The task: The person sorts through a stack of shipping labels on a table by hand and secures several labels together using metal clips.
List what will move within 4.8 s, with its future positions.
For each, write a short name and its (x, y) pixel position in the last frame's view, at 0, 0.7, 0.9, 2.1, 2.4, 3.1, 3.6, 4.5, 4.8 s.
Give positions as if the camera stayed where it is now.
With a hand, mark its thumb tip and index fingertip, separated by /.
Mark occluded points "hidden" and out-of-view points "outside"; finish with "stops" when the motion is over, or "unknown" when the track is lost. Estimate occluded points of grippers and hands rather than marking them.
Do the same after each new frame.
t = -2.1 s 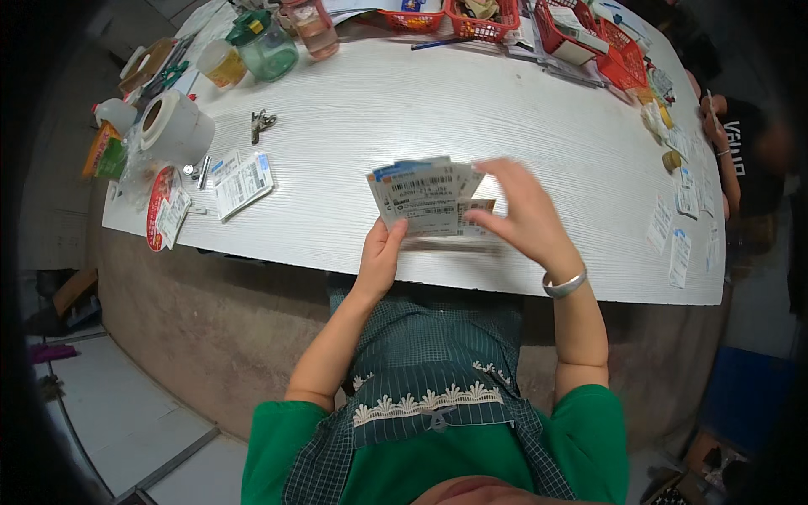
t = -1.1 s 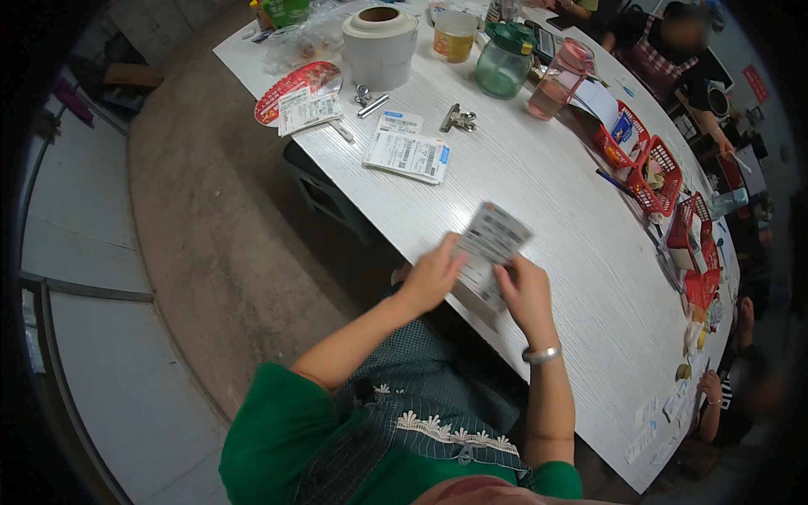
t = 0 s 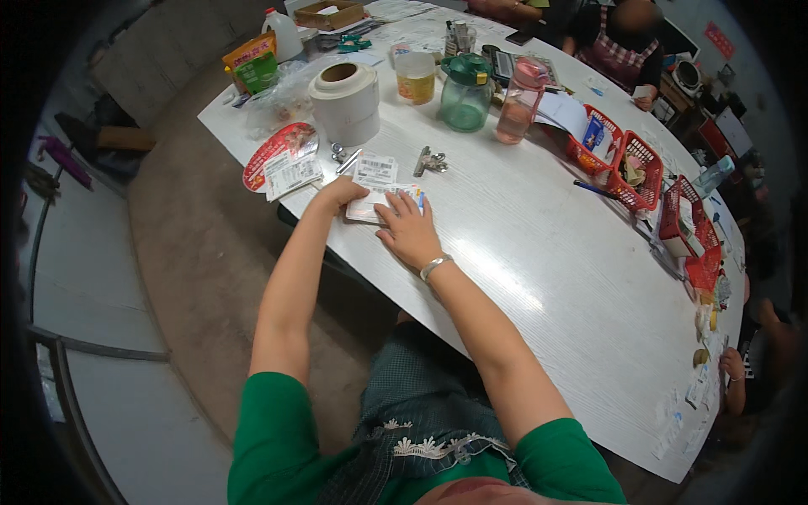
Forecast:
stack of shipping labels: (383, 205) (431, 244) (429, 248) (454, 262) (456, 269) (466, 264) (536, 320) (544, 340) (536, 336)
metal bulldog clip: (429, 162) (429, 162) (429, 162) (429, 162) (429, 162) (429, 162) (432, 160) (531, 301) (519, 294)
left hand: (364, 190)/(364, 187) (419, 255)/(412, 232) (417, 261)/(413, 238) (441, 273)/(440, 254) (442, 279)/(449, 262) (467, 241)/(471, 243) (435, 181)/(433, 164) (530, 307)/(535, 295) (516, 306)/(521, 289)
right hand: (376, 234)/(376, 208) (455, 274)/(466, 231) (429, 274)/(434, 222) (478, 277)/(475, 252) (482, 282)/(477, 273) (487, 281)/(483, 274) (533, 334)/(535, 322) (541, 351)/(538, 340) (531, 349)/(532, 335)

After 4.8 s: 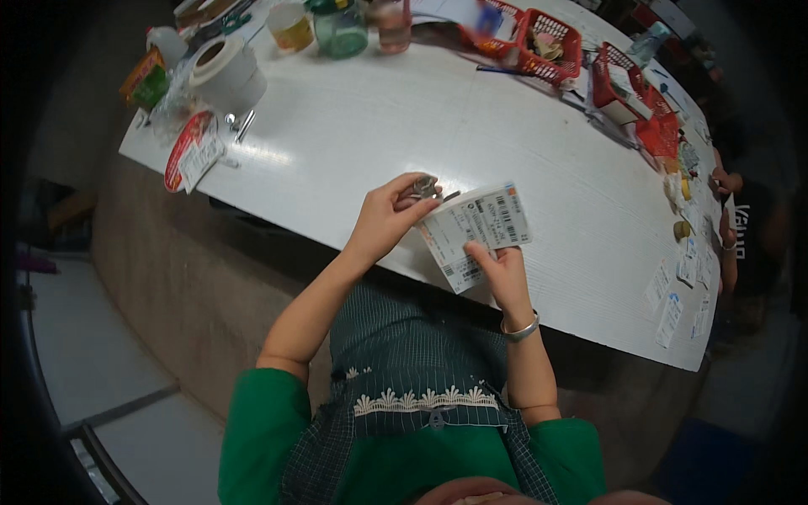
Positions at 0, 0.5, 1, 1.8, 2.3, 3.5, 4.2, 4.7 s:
stack of shipping labels: (476, 235) (474, 246) (477, 244) (451, 195) (411, 139) stops
metal bulldog clip: (429, 191) (429, 207) (446, 220) (421, 159) (385, 116) stops
thick stack of blue-marked shipping labels: (669, 319) (669, 319) (669, 319) (669, 319) (669, 319) (655, 320) (634, 301) (671, 318)
left hand: (432, 204)/(435, 185) (412, 178)/(429, 188) (431, 193)/(443, 199) (435, 184)/(421, 150) (437, 170)/(424, 141) (498, 216)/(497, 173) (539, 268)/(555, 244) (484, 244)/(503, 216)
right hand: (469, 249)/(470, 235) (472, 257)/(468, 242) (471, 256)/(470, 237) (557, 291)/(552, 289) (560, 324)/(579, 297) (640, 337)/(651, 342) (625, 333)/(628, 328) (659, 330)/(658, 328)

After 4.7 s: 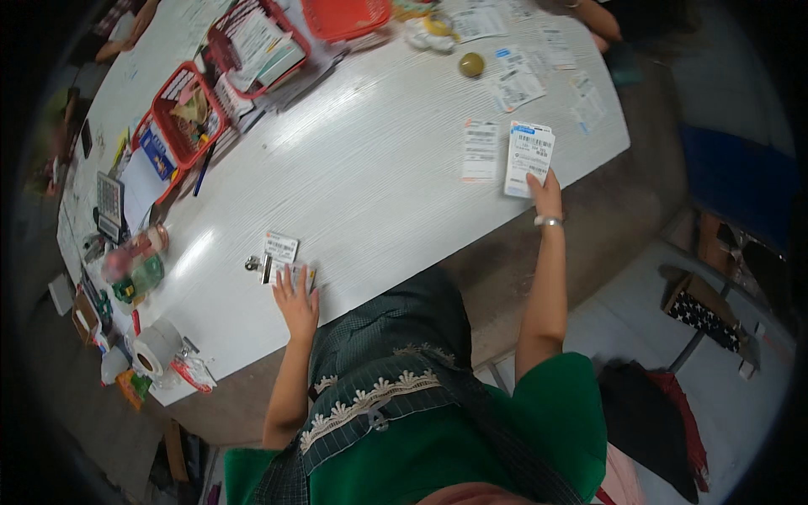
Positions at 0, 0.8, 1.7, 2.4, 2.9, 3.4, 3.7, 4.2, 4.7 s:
thick stack of blue-marked shipping labels: (528, 159) (326, 279) (314, 299) (314, 300) (304, 299) (291, 307) (278, 321) (294, 310) (329, 293)
white label with blue header: hidden hidden (386, 240) (366, 264) (366, 264) hidden hidden hidden hidden
white label with blue header: hidden hidden (342, 273) (396, 228) (391, 235) stops
white label with blue header: hidden hidden hidden hidden hidden (312, 307) (305, 289) (432, 230) (423, 253)
left hand: (313, 289)/(303, 266) (334, 291)/(342, 279) (335, 305)/(336, 290) (334, 304)/(334, 291) (330, 302)/(328, 288) (325, 308)/(319, 296) (302, 320)/(297, 306) (316, 312)/(314, 298) (354, 299)/(351, 285)
right hand: (524, 174)/(528, 166) (351, 276)/(355, 264) (399, 248)/(411, 255) (408, 244)/(420, 251) (355, 292)/(364, 292) (337, 300)/(345, 296) (325, 277)/(337, 276) (457, 232)/(458, 235) (379, 291)/(389, 288)

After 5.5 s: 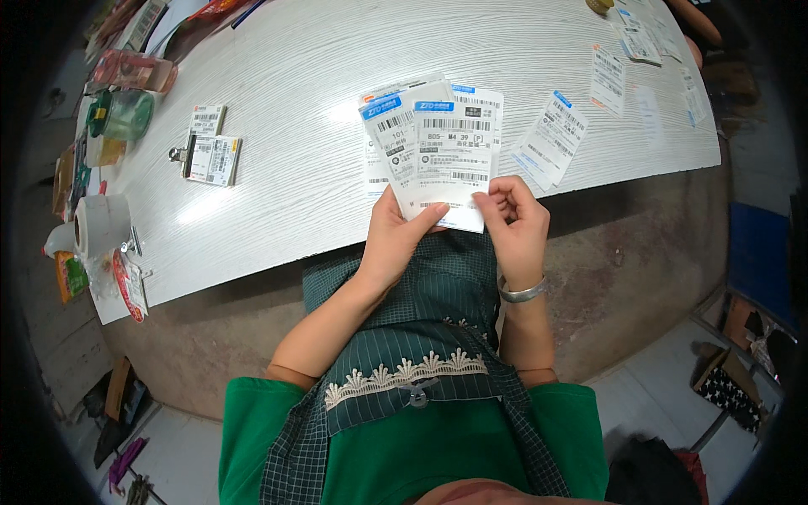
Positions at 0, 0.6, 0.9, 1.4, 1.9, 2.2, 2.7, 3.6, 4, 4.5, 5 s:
thick stack of blue-marked shipping labels: (404, 149) (303, 215) (279, 221) (265, 212) (271, 207) (268, 207) (275, 205) (262, 205) (303, 202) (338, 190) (423, 177)
white label with blue header and black mark: (452, 164) (343, 213) (325, 212) (335, 153) (324, 148) (324, 148) hidden hidden hidden hidden hidden
white label with blue header: hidden hidden hidden hidden (291, 203) (297, 200) (330, 146) (326, 135) stops
white label with blue header: hidden hidden hidden hidden hidden hidden hidden (303, 200) (352, 205) (604, 153) (592, 163)
left hand: (442, 203)/(433, 180) (330, 247)/(342, 229) (305, 253)/(315, 236) (282, 241)/(290, 225) (309, 234)/(306, 217) (303, 234)/(302, 218) (292, 234)/(292, 219) (293, 237)/(297, 219) (332, 239)/(339, 222) (346, 229)/(356, 213) (427, 218)/(428, 200)
right hand: (477, 193)/(486, 194) (375, 235)/(395, 236) (358, 231)/(376, 233) (360, 173)/(379, 176) (335, 210)/(341, 213) (325, 221)/(341, 222) (355, 160)/(373, 167) (323, 219)/(341, 218) (374, 226)/(393, 230) (609, 179)/(598, 189) (544, 197)/(541, 199)

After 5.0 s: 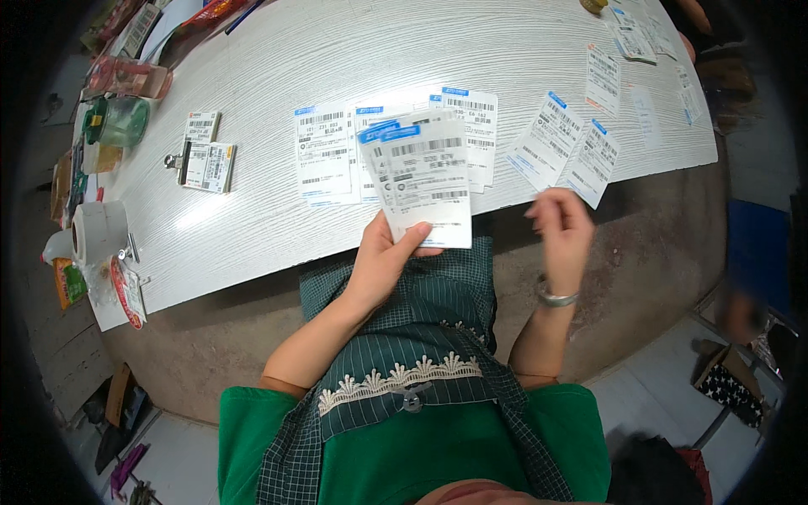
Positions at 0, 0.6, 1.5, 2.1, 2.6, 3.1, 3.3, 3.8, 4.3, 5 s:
thick stack of blue-marked shipping labels: (420, 181) (397, 174) (236, 266) (243, 230) (238, 230) (221, 240) (236, 225) (227, 221) (224, 223) (214, 235)
white label with blue header: hidden (448, 184) (263, 244) (241, 182) (241, 182) hidden hidden hidden hidden hidden
white label with blue header and black mark: hidden hidden hidden hidden (260, 220) (258, 186) (275, 166) hidden hidden hidden
left hand: (424, 222)/(425, 204) (419, 218)/(424, 205) (264, 288)/(264, 271) (263, 254)/(267, 238) (270, 250)/(269, 234) (244, 261)/(244, 246) (256, 249)/(253, 234) (254, 245)/(254, 228) (253, 242)/(252, 228) (236, 258)/(242, 241)
right hand: (542, 199)/(539, 201) (460, 211)/(473, 216) (303, 248)/(323, 247) (300, 199)/(316, 201) (285, 230)/(299, 226) (277, 204)/(295, 203) (295, 181)/(310, 180) (277, 187)/(294, 187) (275, 192)/(294, 191) (261, 207)/(279, 207)

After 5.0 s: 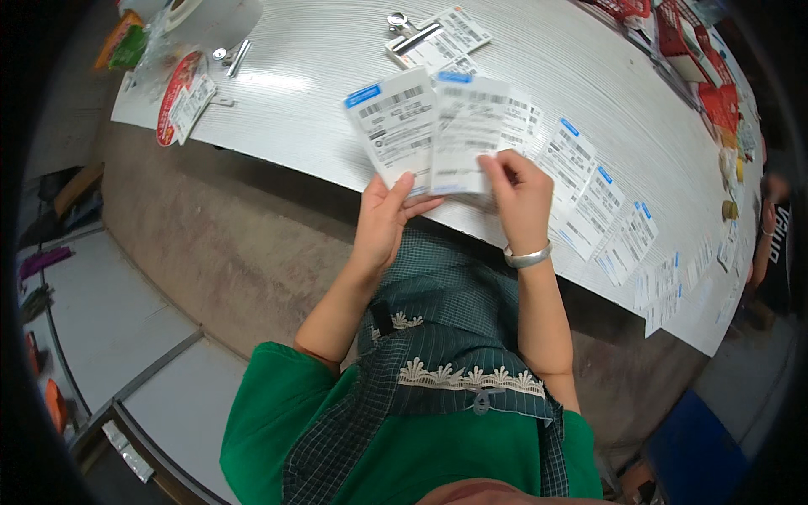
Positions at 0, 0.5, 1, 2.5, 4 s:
thick stack of blue-marked shipping labels: (396, 130) (337, 148) (338, 144) (383, 133) (569, 205)
white label with blue header: (467, 134) (417, 110) (417, 110) hidden hidden
white label with blue header: hidden (385, 152) (395, 133) hidden hidden
white label with blue header: hidden hidden (337, 142) hidden (421, 131)
white label with blue header: hidden hidden hidden (461, 135) (675, 352)
left hand: (408, 174)/(417, 161) (376, 187)/(376, 170) (368, 181)/(368, 164) (389, 178)/(396, 165) (557, 244)/(547, 230)
right hand: (485, 159)/(493, 172) (417, 166)/(438, 176) (416, 152)/(438, 162) (485, 166)/(496, 181) (660, 367)/(656, 362)

